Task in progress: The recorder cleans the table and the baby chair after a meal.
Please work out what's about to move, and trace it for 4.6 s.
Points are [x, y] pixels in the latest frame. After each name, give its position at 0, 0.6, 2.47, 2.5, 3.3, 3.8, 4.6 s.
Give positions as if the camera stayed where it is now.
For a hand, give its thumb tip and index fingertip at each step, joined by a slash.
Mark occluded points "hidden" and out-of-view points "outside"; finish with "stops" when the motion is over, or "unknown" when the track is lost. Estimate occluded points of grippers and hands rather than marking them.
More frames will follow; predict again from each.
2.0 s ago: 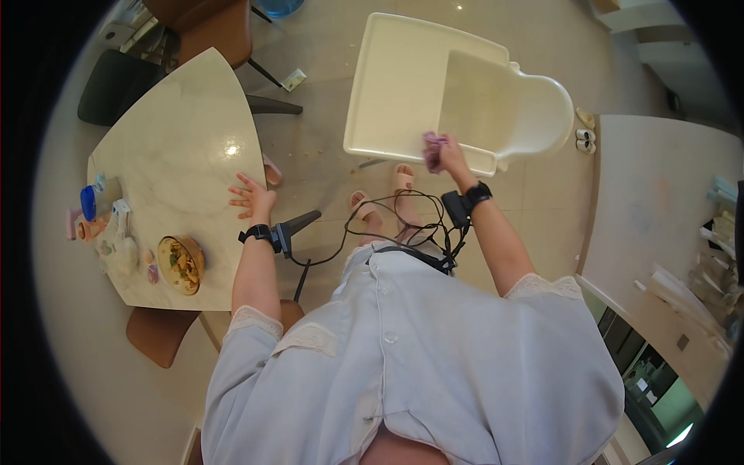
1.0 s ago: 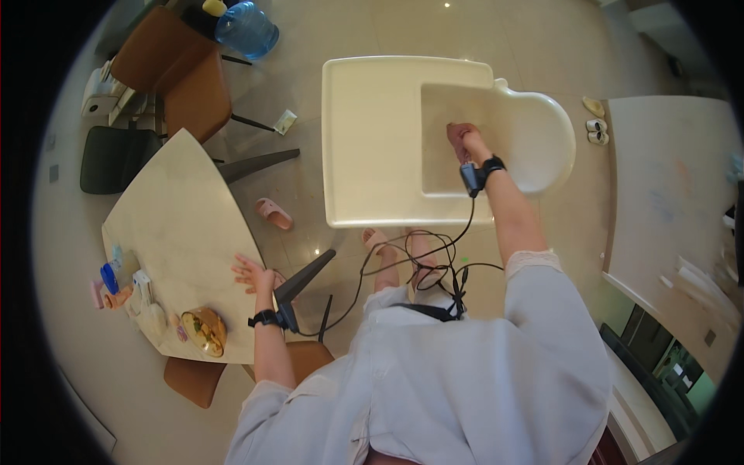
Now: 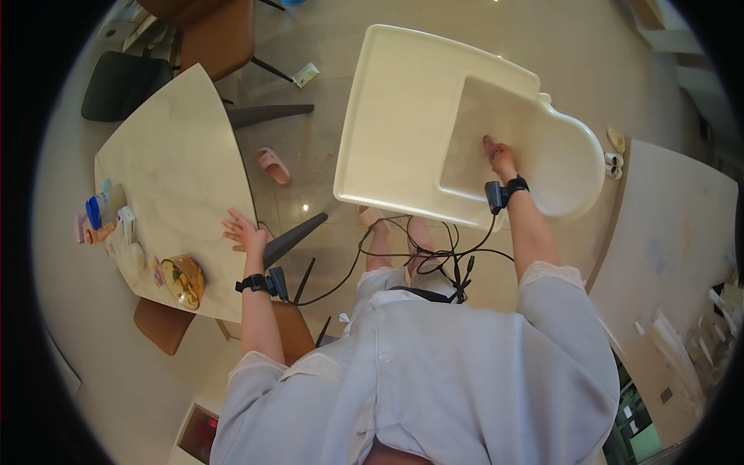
purple cleaning cloth: [489, 146] [483, 146] [564, 354] [559, 364] [522, 411] [538, 411] [607, 370]
glass bowl of food scraps: [181, 281] [181, 281] [349, 254] [389, 256] [629, 331] [636, 359] [634, 349]
right hand: [491, 153]/[482, 148] [486, 136]/[485, 134] [555, 380]/[562, 376] [552, 388]/[560, 384] [525, 432]/[528, 429] [546, 421]/[548, 419] [610, 381]/[612, 378]

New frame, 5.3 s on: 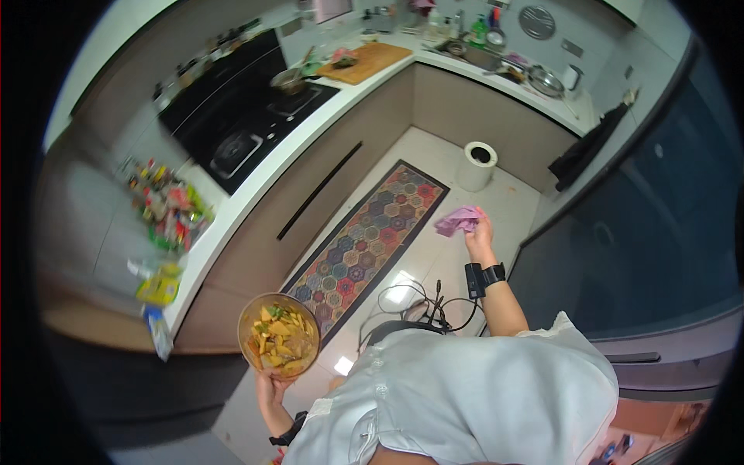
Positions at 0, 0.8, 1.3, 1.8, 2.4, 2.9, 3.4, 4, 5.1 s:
purple cleaning cloth: [457, 221] [491, 156] [518, 118] [522, 114] [516, 97] [517, 98] [517, 98] [517, 98] hidden
glass bowl of food scraps: [279, 336] [341, 118] [388, 72] [395, 64] [386, 64] [389, 53] [391, 50] hidden hidden
left hand: [276, 371]/[271, 355] [324, 139]/[330, 144] [371, 81]/[369, 82] [386, 79]/[384, 86] [377, 77]/[378, 82] [382, 61]/[385, 65] [389, 58]/[390, 66] [495, 147]/[492, 153] [511, 445]/[507, 458]
right hand: [477, 213]/[475, 207] [507, 153]/[510, 149] [528, 112]/[529, 108] [524, 110]/[523, 108] [517, 102]/[522, 100] [524, 160]/[531, 160] [463, 209]/[474, 213] [311, 297]/[310, 305] outside

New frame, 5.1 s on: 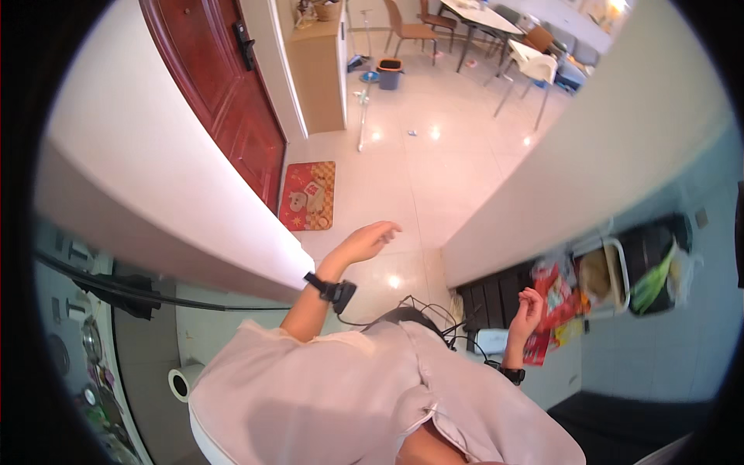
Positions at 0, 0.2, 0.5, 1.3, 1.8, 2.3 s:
left hand: [379, 241]/[398, 232] [339, 213]/[348, 198] [313, 152]/[319, 140] [356, 54]/[362, 49] [373, 26]/[376, 24] [363, 5]/[361, 1]
right hand: [525, 299]/[524, 294] [499, 225]/[497, 222] [473, 141]/[470, 138] [460, 44]/[459, 41] [459, 28]/[461, 26] [451, 13]/[451, 11]

